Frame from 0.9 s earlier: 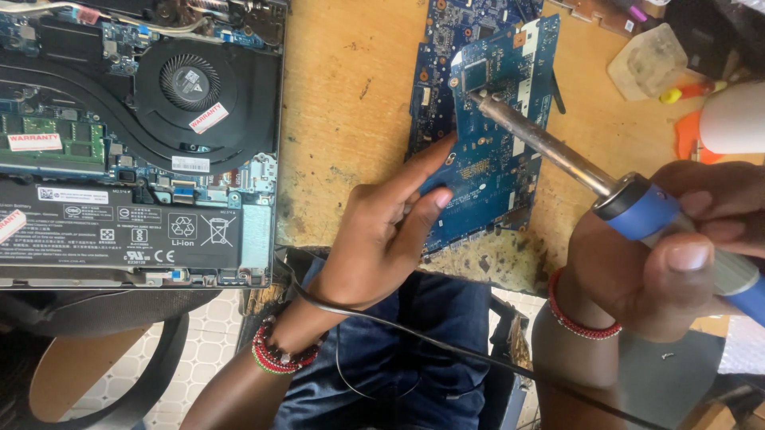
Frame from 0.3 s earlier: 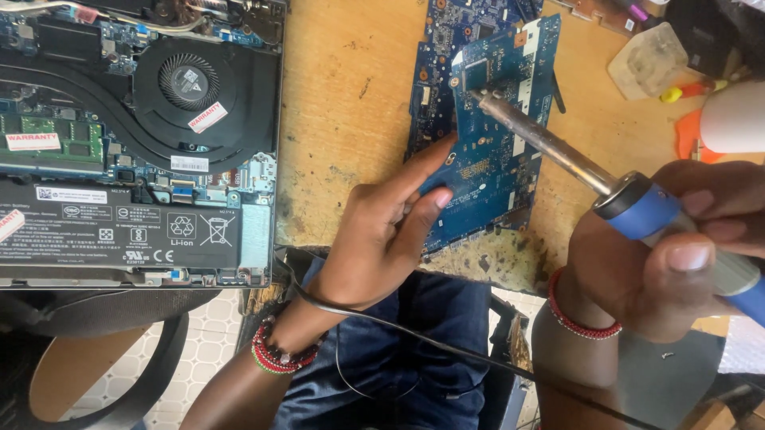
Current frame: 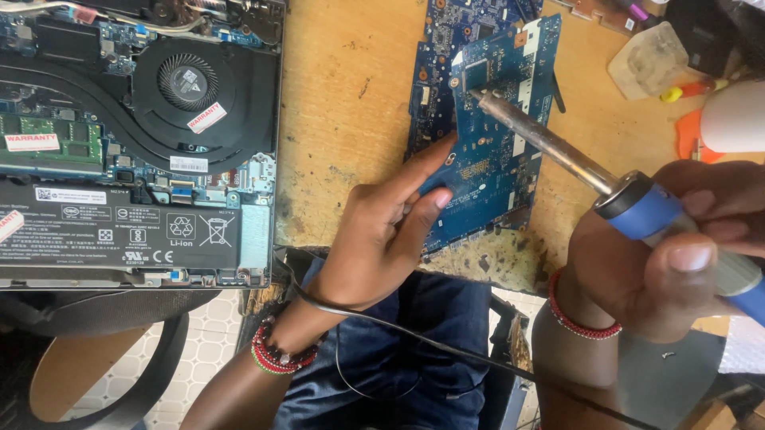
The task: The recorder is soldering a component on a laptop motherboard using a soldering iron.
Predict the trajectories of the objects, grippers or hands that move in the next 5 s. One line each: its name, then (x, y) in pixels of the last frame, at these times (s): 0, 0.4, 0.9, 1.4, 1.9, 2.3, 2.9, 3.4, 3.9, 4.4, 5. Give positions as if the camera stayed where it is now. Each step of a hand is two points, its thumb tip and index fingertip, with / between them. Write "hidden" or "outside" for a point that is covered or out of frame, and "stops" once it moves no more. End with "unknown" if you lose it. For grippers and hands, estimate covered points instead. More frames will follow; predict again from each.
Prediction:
blue-handled soldering iron: (635, 205) (637, 203) (638, 202) (638, 203) (638, 202) (645, 209) (648, 213) (642, 212) (642, 213) (637, 209) (637, 207)
right hand: (691, 251)/(717, 244) (699, 251)/(717, 252) (696, 251)/(716, 248) (700, 252)/(716, 253) (702, 246)/(719, 236) (702, 246)/(725, 258) (708, 245)/(741, 253) (684, 249)/(706, 247) (694, 249)/(726, 253) (682, 243)/(700, 242) (679, 243)/(698, 245)

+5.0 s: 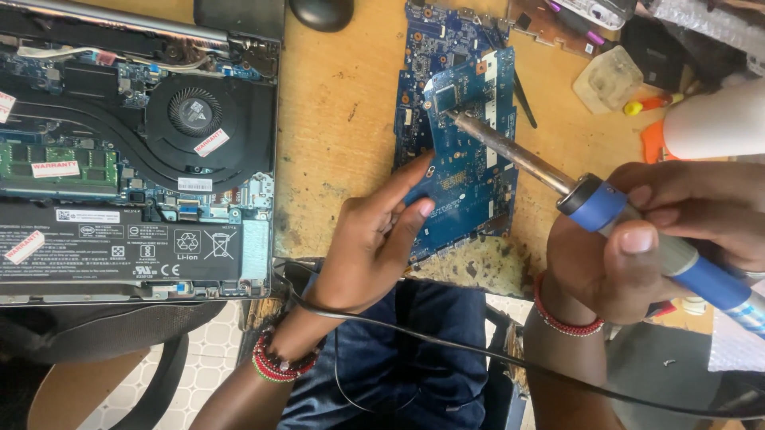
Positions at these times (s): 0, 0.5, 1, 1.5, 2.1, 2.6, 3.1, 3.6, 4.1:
right hand: (632, 232)/(647, 231) (637, 230)/(651, 226) (634, 228)/(651, 229) (636, 229)/(655, 227) (637, 227)/(654, 229) (637, 228)/(667, 230) (636, 228)/(651, 233) (657, 230)/(668, 225) (647, 232)/(646, 226)

